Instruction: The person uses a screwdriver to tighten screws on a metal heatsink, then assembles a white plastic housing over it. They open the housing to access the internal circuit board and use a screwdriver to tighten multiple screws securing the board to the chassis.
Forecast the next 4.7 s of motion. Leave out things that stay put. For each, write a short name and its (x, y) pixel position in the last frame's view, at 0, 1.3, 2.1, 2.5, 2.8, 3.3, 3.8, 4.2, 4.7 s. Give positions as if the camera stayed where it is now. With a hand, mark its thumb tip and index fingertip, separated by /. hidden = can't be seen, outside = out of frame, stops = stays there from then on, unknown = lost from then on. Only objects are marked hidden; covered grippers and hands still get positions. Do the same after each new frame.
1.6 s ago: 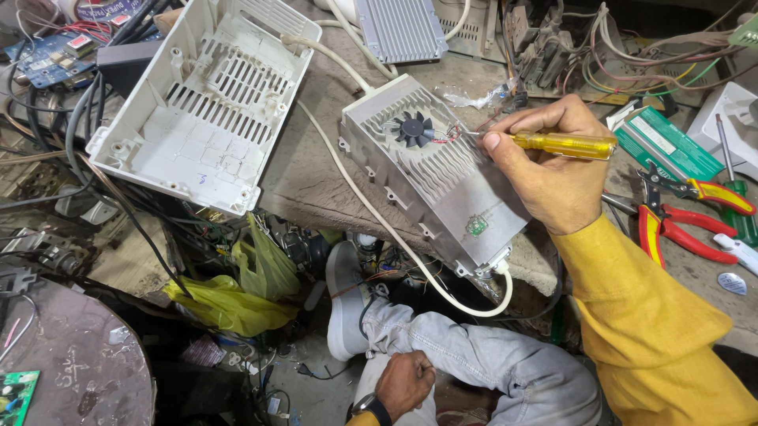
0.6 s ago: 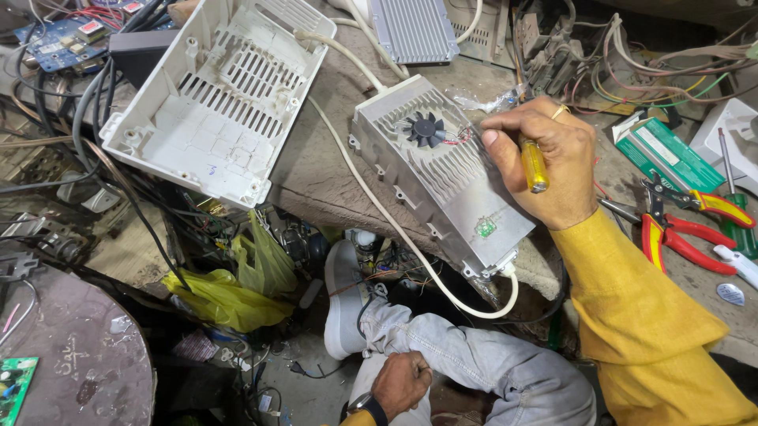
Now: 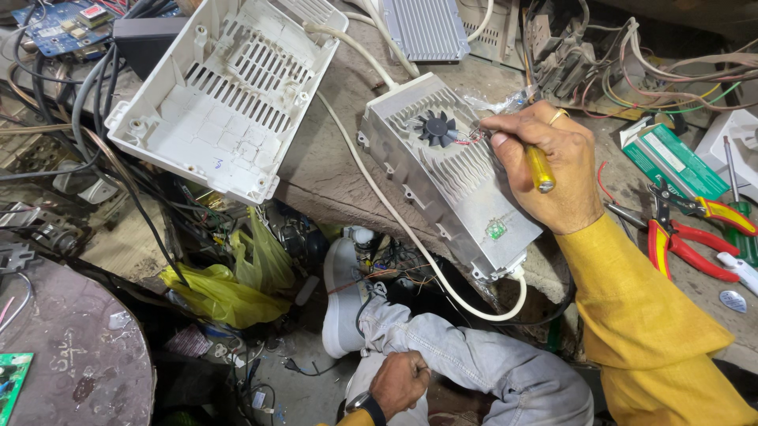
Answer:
yellow-handled screwdriver: (534, 157) (530, 144) (532, 131) (554, 120) (520, 126) (503, 117) (483, 127) (537, 98) (511, 118)
left hand: (429, 371)/(426, 380) (429, 377)/(426, 386) (419, 356)/(418, 364) (432, 375)/(428, 385) (423, 365)/(421, 372) (419, 365)/(417, 372) (416, 369)/(413, 377) (431, 358)/(427, 366) (418, 373)/(415, 380)
right hand: (493, 135)/(480, 113) (483, 122)/(485, 114) (476, 109)/(482, 109) (487, 111)/(492, 103) (466, 123)/(475, 110) (458, 125)/(470, 120) (460, 132)/(469, 123) (487, 112)/(489, 104) (462, 122)/(461, 114)

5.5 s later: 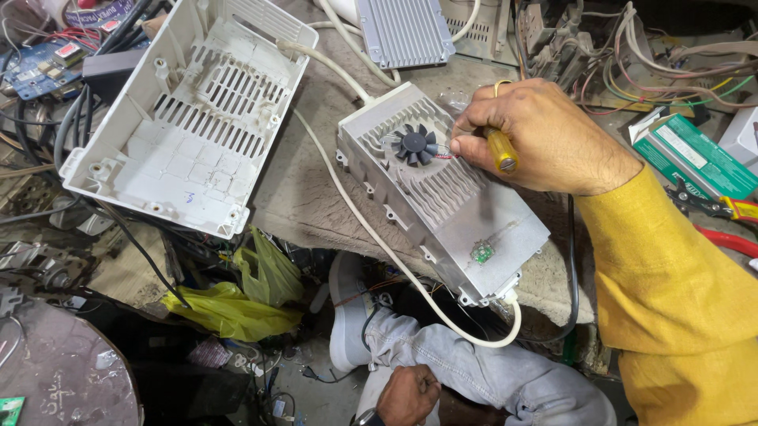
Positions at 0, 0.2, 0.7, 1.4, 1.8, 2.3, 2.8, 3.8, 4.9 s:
yellow-handled screwdriver: (496, 143) (492, 143) (518, 139) (481, 212) (593, 198) (603, 177) (650, 163) stops
metal heatsink chassis with fan and circuit board: (442, 191) (442, 191) (442, 191) (442, 191) (442, 191) (442, 191) (527, 204) (519, 382) (519, 382)
white vented plastic housing: (193, 121) (193, 121) (193, 121) (193, 121) (193, 121) (193, 121) (266, 85) (444, 151) (468, 164)
left hand: (434, 385)/(431, 390) (438, 386)/(434, 392) (435, 385)/(431, 391) (438, 385)/(436, 391) (438, 386)/(434, 389) (351, 323)/(341, 311) (257, 166)/(183, 151) (500, 249)/(364, 141) (354, 93)/(354, 86)
right hand: (451, 150)/(457, 141) (454, 148)/(456, 142) (463, 144)/(456, 133) (480, 172)/(454, 141) (557, 178)/(544, 153) (615, 176)/(620, 149) (597, 265)/(610, 238) (448, 223)/(505, 95) (484, 255)/(563, 161)

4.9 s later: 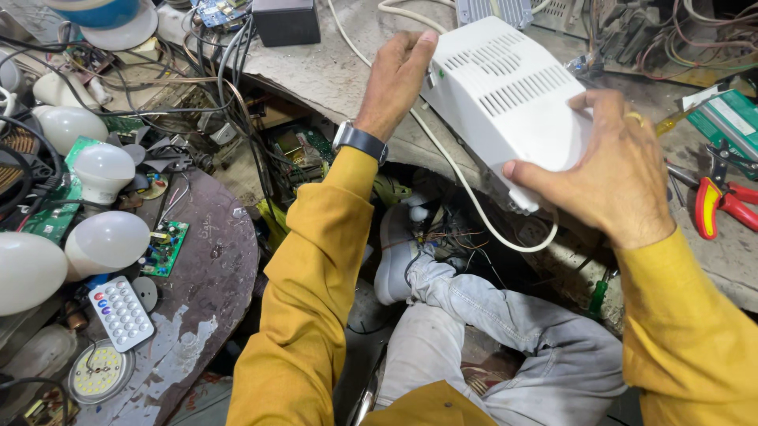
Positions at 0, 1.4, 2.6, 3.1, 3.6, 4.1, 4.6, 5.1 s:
white vented plastic housing: (509, 104) (510, 109) (513, 106) (508, 132) (500, 134) (508, 128) (519, 119) (509, 125)
left hand: (426, 36)/(425, 36) (379, 44)/(371, 34) (450, 58)/(444, 35) (450, 92)/(421, 51) (441, 114)/(416, 87) (458, 102)/(453, 77) (456, 105)/(457, 62) (439, 103)/(447, 69)
right hand: (510, 169)/(587, 98) (517, 169)/(588, 104) (476, 234)/(562, 165) (538, 205)/(577, 140) (549, 217)/(575, 148) (553, 204)/(568, 148) (560, 199)/(575, 135) (546, 204)/(571, 149)

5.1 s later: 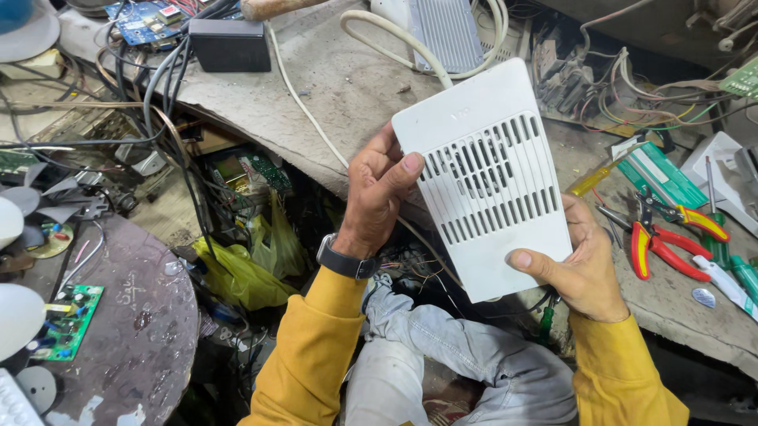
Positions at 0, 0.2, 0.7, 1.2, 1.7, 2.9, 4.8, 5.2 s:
yellow-handled screwdriver: (602, 173) (602, 173) (602, 173) (602, 173) (577, 192) (672, 211) (571, 165) (571, 165)
pink-handled screwdriver: hidden hidden hidden hidden hidden outside hidden (535, 196)
left hand: (415, 156)/(416, 115) (411, 155)/(417, 117) (413, 139)/(420, 119) (461, 183)/(436, 128) (459, 181)/(434, 126) (459, 183)/(447, 127) (459, 176)/(430, 116) (456, 180)/(427, 123)
right hand: (517, 255)/(535, 199) (514, 251)/(531, 200) (512, 239)/(522, 198) (507, 239)/(512, 207) (596, 199)/(582, 183) (624, 199)/(676, 196) unknown

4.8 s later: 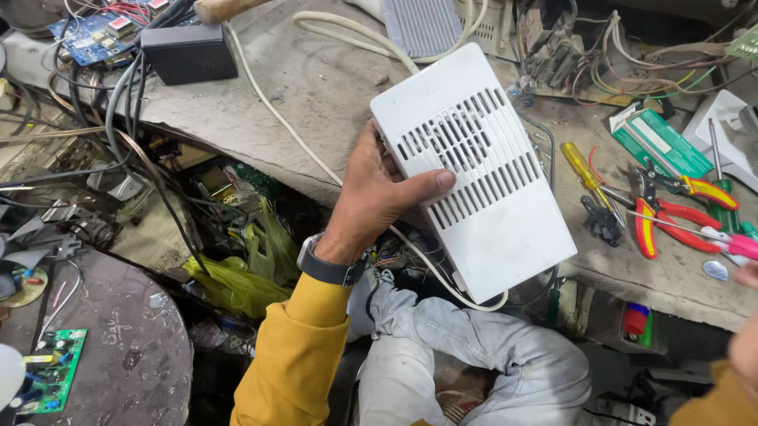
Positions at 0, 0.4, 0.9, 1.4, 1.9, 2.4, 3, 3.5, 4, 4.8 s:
white vented plastic housing: (471, 173) (468, 173) (466, 172) (470, 173) (469, 172) (469, 171) (469, 174) (446, 155) (476, 173) (470, 183)
pink-handled screwdriver: hidden (533, 188) (507, 203) (545, 192) (497, 209) (467, 213) (593, 261) outside hidden hidden
left hand: (449, 172)/(413, 108) (446, 176)/(411, 115) (446, 178)/(414, 117) (449, 179)/(414, 120) (447, 178)/(415, 117) (446, 178)/(413, 117) (445, 176)/(413, 114) (430, 167)/(413, 122) (443, 177)/(414, 116) (442, 204)/(415, 116)

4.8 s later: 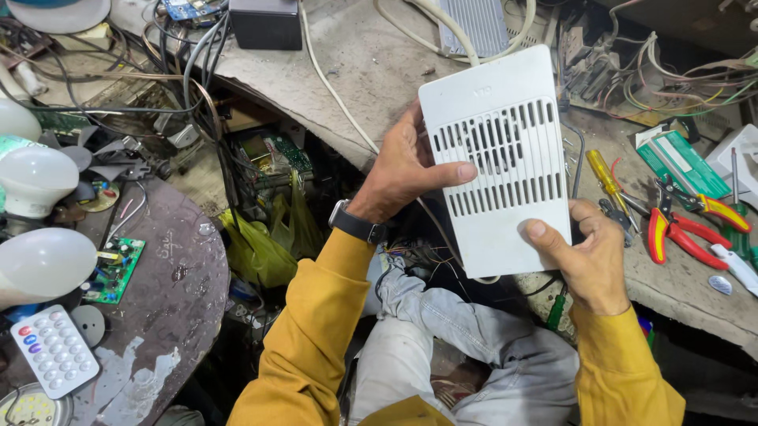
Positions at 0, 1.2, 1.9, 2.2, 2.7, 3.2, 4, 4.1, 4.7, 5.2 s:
metal heatsink chassis with fan and circuit board: hidden (472, 140) (452, 151) (461, 168) (464, 152) (440, 131) (447, 133) stops
white vented plastic housing: (495, 163) (453, 168) (429, 175) (440, 192) (446, 172) (421, 155) (431, 157) stops
ribbed gray metal lid: (471, 26) (471, 26) (471, 26) (471, 26) (471, 26) (471, 26) (471, 26) (471, 26) (454, 27) hidden
left hand: (469, 170)/(454, 96) (387, 86)/(362, 76) (376, 103)/(358, 71) (370, 91)/(346, 37) (369, 68)/(338, 4) (364, 90)/(348, 57) (331, 21)/(332, 45) (331, 24)/(329, 54) (332, 30)/(324, 66) (327, 23)/(321, 58)
right hand: (534, 227)/(541, 210) (483, 215)/(493, 182) (468, 250)/(522, 164) (466, 247)/(560, 148) (463, 222)/(561, 121) (464, 223)/(510, 138) (528, 43)/(547, 28) (494, 31)/(522, 13) (422, 42)/(457, 28) outside

